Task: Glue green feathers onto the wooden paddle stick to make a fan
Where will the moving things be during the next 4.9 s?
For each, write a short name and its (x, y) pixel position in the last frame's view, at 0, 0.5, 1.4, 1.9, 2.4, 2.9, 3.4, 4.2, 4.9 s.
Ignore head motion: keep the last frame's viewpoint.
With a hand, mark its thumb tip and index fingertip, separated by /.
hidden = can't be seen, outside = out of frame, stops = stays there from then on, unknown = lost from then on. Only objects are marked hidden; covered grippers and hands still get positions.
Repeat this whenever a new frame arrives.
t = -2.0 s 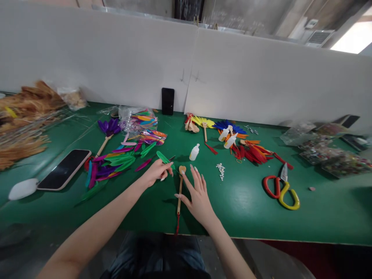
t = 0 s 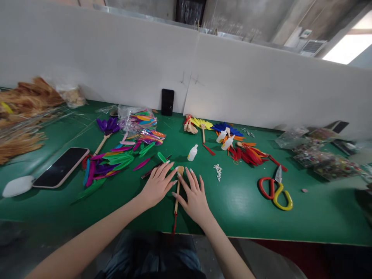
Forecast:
green feather: (147, 149) (147, 149) (147, 149) (147, 149) (147, 149) (147, 149) (145, 141) (150, 144) (177, 156)
left hand: (174, 181)/(178, 170) (160, 185)/(164, 173) (156, 162)/(157, 154) (174, 189)/(179, 170) (132, 171)/(134, 158) (137, 154)/(135, 151) (142, 145)/(140, 147) (143, 141)/(144, 144) (182, 154)/(181, 155)

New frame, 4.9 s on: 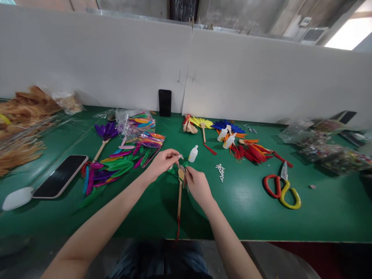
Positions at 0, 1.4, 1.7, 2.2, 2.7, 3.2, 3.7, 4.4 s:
green feather: (176, 159) (175, 161) (172, 159) (173, 164) stops
left hand: (181, 157)/(181, 158) (178, 156)/(178, 154) (172, 150)/(174, 147) (174, 157)/(175, 156) (174, 157)/(174, 156) (172, 159)/(171, 155) (158, 154)/(162, 152) (172, 157)/(166, 159)
right hand: (184, 170)/(183, 179) (188, 173)/(186, 177) (192, 179)/(191, 172) (180, 190)/(182, 171) (180, 190)/(181, 172) (179, 190)/(178, 175) stops

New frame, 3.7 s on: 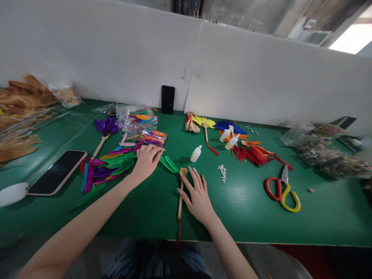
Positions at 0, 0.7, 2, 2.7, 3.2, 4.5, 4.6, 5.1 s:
left hand: (161, 153)/(164, 151) (173, 156)/(167, 158) (168, 154)/(164, 156) (162, 148)/(163, 146) (173, 199)/(177, 176) (180, 199)/(182, 173) (181, 200)/(182, 173) (182, 202)/(184, 174)

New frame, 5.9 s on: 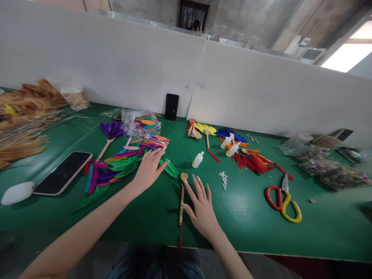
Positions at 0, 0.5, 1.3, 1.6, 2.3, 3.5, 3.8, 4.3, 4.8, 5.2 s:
green feather: hidden hidden hidden hidden hidden hidden (140, 159) (148, 166) (154, 182) (155, 183)
left hand: (169, 164)/(170, 151) (172, 158)/(172, 155) (170, 158)/(170, 157) (164, 154)/(165, 151) (129, 185)/(132, 177) (142, 151)/(141, 153) (141, 152)/(140, 153) (148, 160)/(147, 160) (158, 175)/(154, 178) (159, 180)/(160, 176)
right hand: (183, 202)/(184, 182) (173, 194)/(180, 175) (173, 194)/(180, 176) (175, 193)/(182, 174) (189, 196)/(186, 195) (190, 190)/(187, 185) (189, 190)/(186, 184) (187, 189)/(183, 182) (188, 189)/(185, 182) (190, 193)/(186, 183)

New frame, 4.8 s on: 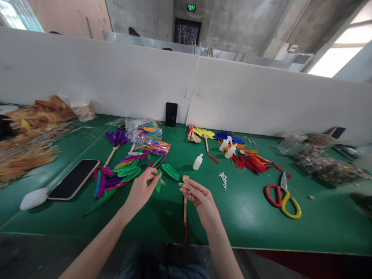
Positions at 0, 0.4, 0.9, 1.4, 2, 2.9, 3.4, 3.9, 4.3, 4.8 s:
green feather: (158, 182) (160, 183) (147, 169) (146, 171) (153, 191) (147, 197) stops
left hand: (162, 175)/(158, 178) (163, 180)/(163, 177) (155, 169)/(156, 165) (151, 170)/(153, 164) (159, 191)/(157, 198) (184, 205)/(180, 207) (181, 206)/(180, 207) (177, 185)/(173, 192) (172, 170)/(178, 169) (175, 170)/(176, 171)

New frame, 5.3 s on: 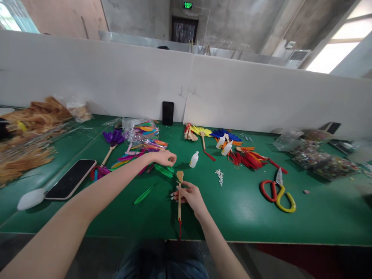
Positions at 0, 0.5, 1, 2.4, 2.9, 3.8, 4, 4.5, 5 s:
green feather: (164, 171) (165, 171) (168, 170) (172, 172) (173, 173) (171, 170) stops
right hand: (177, 185)/(177, 184) (178, 184)/(178, 183) (179, 185)/(180, 181) (186, 177)/(184, 182) stops

